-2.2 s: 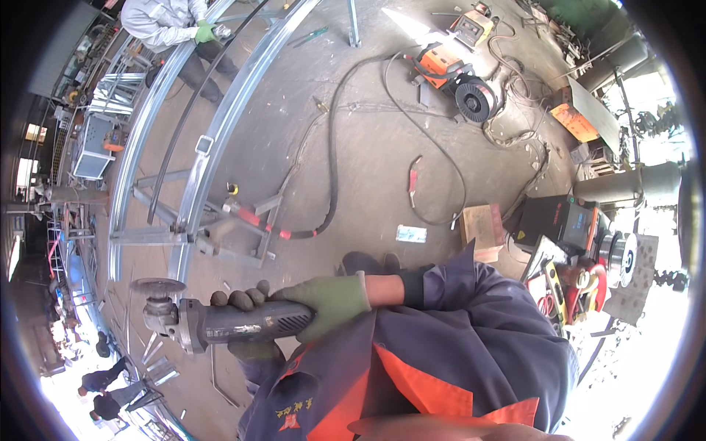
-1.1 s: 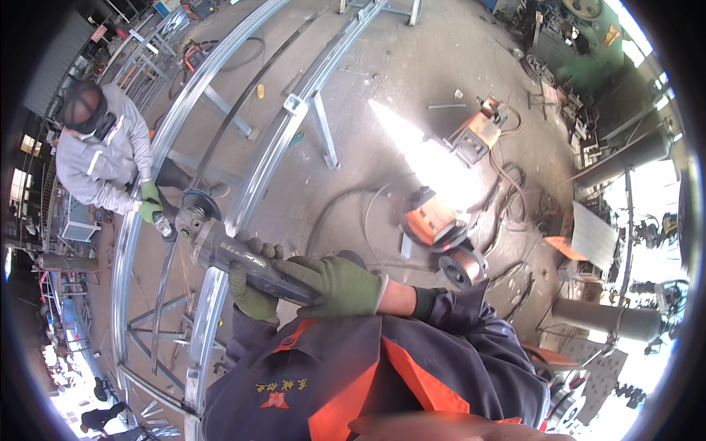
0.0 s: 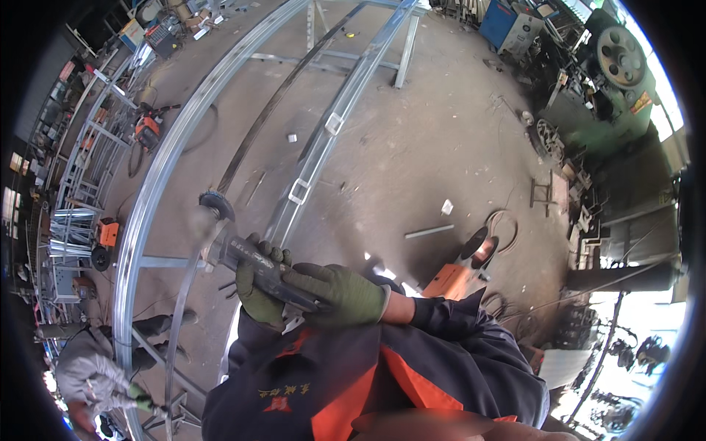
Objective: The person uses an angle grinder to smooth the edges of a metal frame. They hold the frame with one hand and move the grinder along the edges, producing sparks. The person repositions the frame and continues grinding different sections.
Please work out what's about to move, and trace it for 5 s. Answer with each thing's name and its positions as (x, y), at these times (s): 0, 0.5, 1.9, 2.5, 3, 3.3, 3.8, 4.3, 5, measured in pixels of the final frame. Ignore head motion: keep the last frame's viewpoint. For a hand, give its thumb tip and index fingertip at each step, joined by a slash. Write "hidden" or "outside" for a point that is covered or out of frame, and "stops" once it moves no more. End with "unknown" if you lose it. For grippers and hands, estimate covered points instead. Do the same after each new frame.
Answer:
angle grinder: (252, 262) (364, 64) outside (375, 6) stops
left hand: (241, 262)/(255, 235) (358, 56)/(363, 57) outside (378, 3)/(376, 8) stops
right hand: (312, 314)/(284, 270) (397, 105)/(386, 70) outside (379, 5)/(378, 12) stops

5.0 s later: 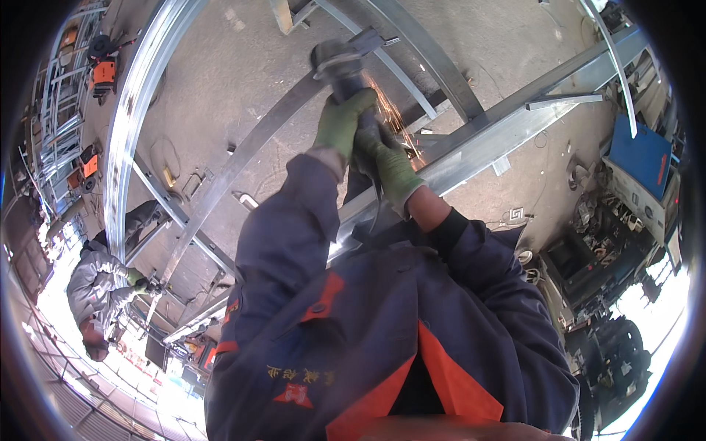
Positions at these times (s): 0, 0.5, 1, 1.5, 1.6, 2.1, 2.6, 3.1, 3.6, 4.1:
angle grinder: (352, 99) (343, 117) (327, 139) (324, 144) (326, 138) (298, 160) (295, 154) (286, 176) (275, 186) (259, 192)
left hand: (371, 96)/(367, 97) (363, 110)/(358, 110) (344, 131)/(338, 130) (344, 138)/(340, 138) (349, 134)/(344, 134) (309, 144)/(309, 146) (307, 142)/(308, 142) (296, 163)/(299, 163) (282, 172)/(286, 172) (264, 180)/(268, 181)
right hand: (358, 131)/(355, 126) (351, 153)/(351, 144) (340, 174)/(343, 164) (343, 179)/(343, 166) (345, 175)/(345, 164) (317, 181)/(318, 176) (318, 180)/(320, 172) (308, 200)/(310, 190) (292, 209)/(294, 200) (282, 211)/(286, 200)

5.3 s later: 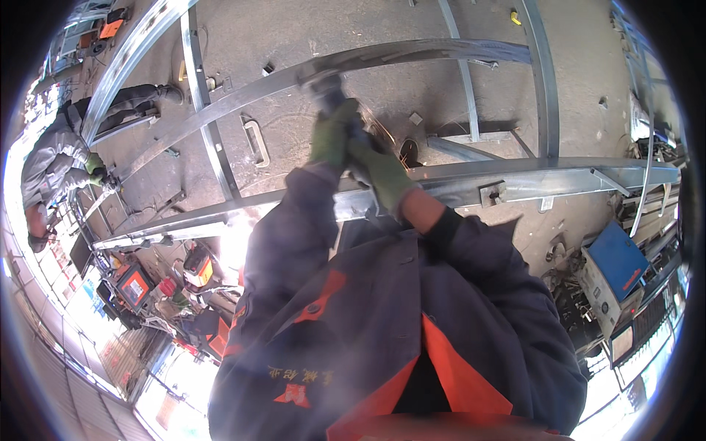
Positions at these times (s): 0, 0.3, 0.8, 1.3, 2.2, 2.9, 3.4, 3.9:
angle grinder: (342, 117) (347, 112) (353, 100) (347, 104) (291, 125) (337, 110) (396, 102) (414, 103)
left hand: (356, 101)/(351, 107) (364, 110)/(357, 111) (369, 101)/(362, 99) (360, 109)/(355, 105) (303, 118)/(303, 122) (346, 112)/(342, 110) (413, 105)/(403, 102) (433, 108)/(424, 105)
right hand: (349, 151)/(350, 146) (351, 147)/(352, 145) (353, 139)/(349, 142) (338, 144)/(341, 144) (308, 159)/(313, 155) (334, 155)/(337, 155) (399, 135)/(386, 142) (415, 142)/(411, 144)

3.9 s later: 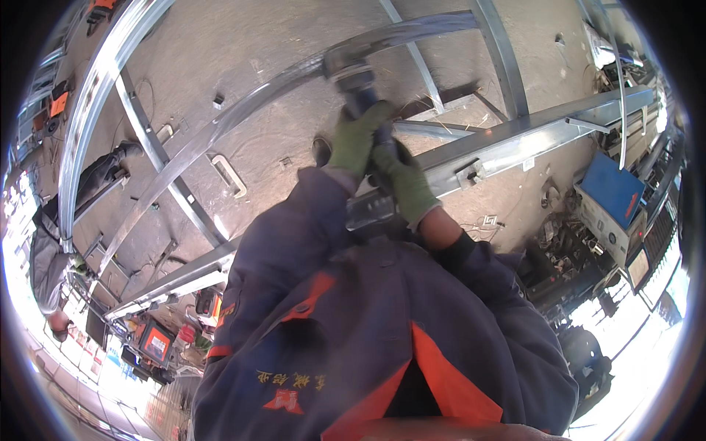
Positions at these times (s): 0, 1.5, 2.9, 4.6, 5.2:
angle grinder: (365, 106) (344, 114) (339, 120) (241, 166) (251, 162)
left hand: (385, 106)/(376, 104) (366, 116)/(355, 113) (363, 120)/(353, 119) (257, 155)/(259, 160) (264, 157)/(265, 157)
right hand: (376, 146)/(373, 148) (353, 157)/(349, 153) (348, 156)/(340, 161) (265, 195)/(265, 196) (273, 196)/(272, 197)

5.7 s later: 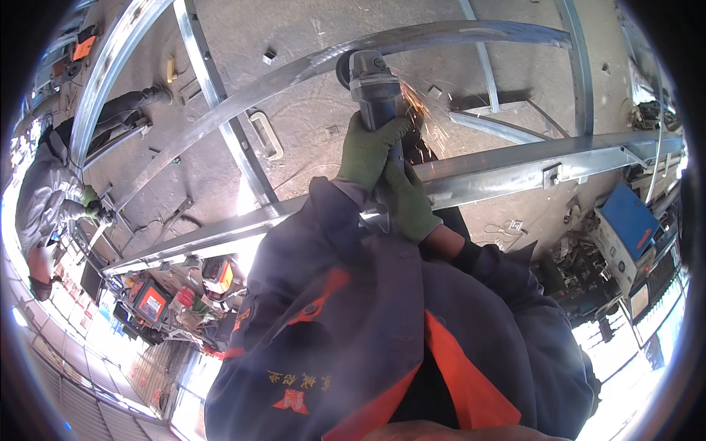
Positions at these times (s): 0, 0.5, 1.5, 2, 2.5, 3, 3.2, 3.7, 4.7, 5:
angle grinder: (381, 114) (381, 104) (486, 86) (501, 78) (544, 70) (560, 70) (566, 80) (514, 74) (319, 114) (244, 153)
left hand: (394, 120)/(384, 116) (412, 106)/(398, 107) (513, 99)/(495, 92) (523, 91)/(498, 81) (559, 88)/(537, 76) (575, 88)/(555, 75) (580, 98)/(561, 84) (536, 88)/(511, 76) (335, 111)/(332, 107) (256, 139)/(260, 141)
right hand: (377, 165)/(371, 160) (392, 163)/(387, 154) (505, 122)/(475, 130) (514, 119)/(488, 117) (538, 101)/(521, 95) (560, 96)/(539, 92) (560, 103)/(544, 97) (515, 106)/(496, 113) (325, 156)/(315, 158) (257, 181)/(258, 188)

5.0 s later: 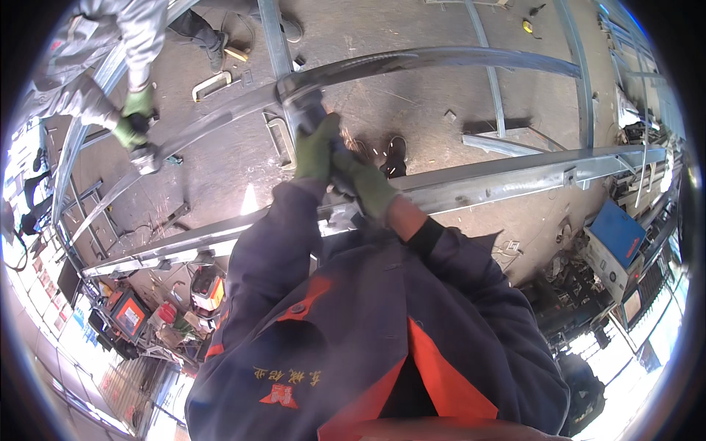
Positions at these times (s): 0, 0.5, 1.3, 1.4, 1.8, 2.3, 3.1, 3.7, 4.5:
angle grinder: (317, 128) (372, 108) (350, 108) (317, 126) (372, 109) (387, 115) (352, 120) (381, 118) (270, 145)
left hand: (334, 115)/(331, 121) (385, 110)/(370, 106) (371, 109)/(357, 111) (340, 112)/(332, 117) (394, 111)/(380, 108) (401, 122)/(386, 117) (377, 119)/(364, 120) (390, 123)/(377, 122) (284, 125)/(283, 132)
right hand: (333, 156)/(325, 168) (366, 150)/(358, 153) (363, 147)/(353, 155) (345, 152)/(335, 161) (371, 162)/(368, 151) (376, 162)/(368, 161) (369, 158)/(356, 162) (375, 170)/(368, 159) (295, 166)/(291, 171)

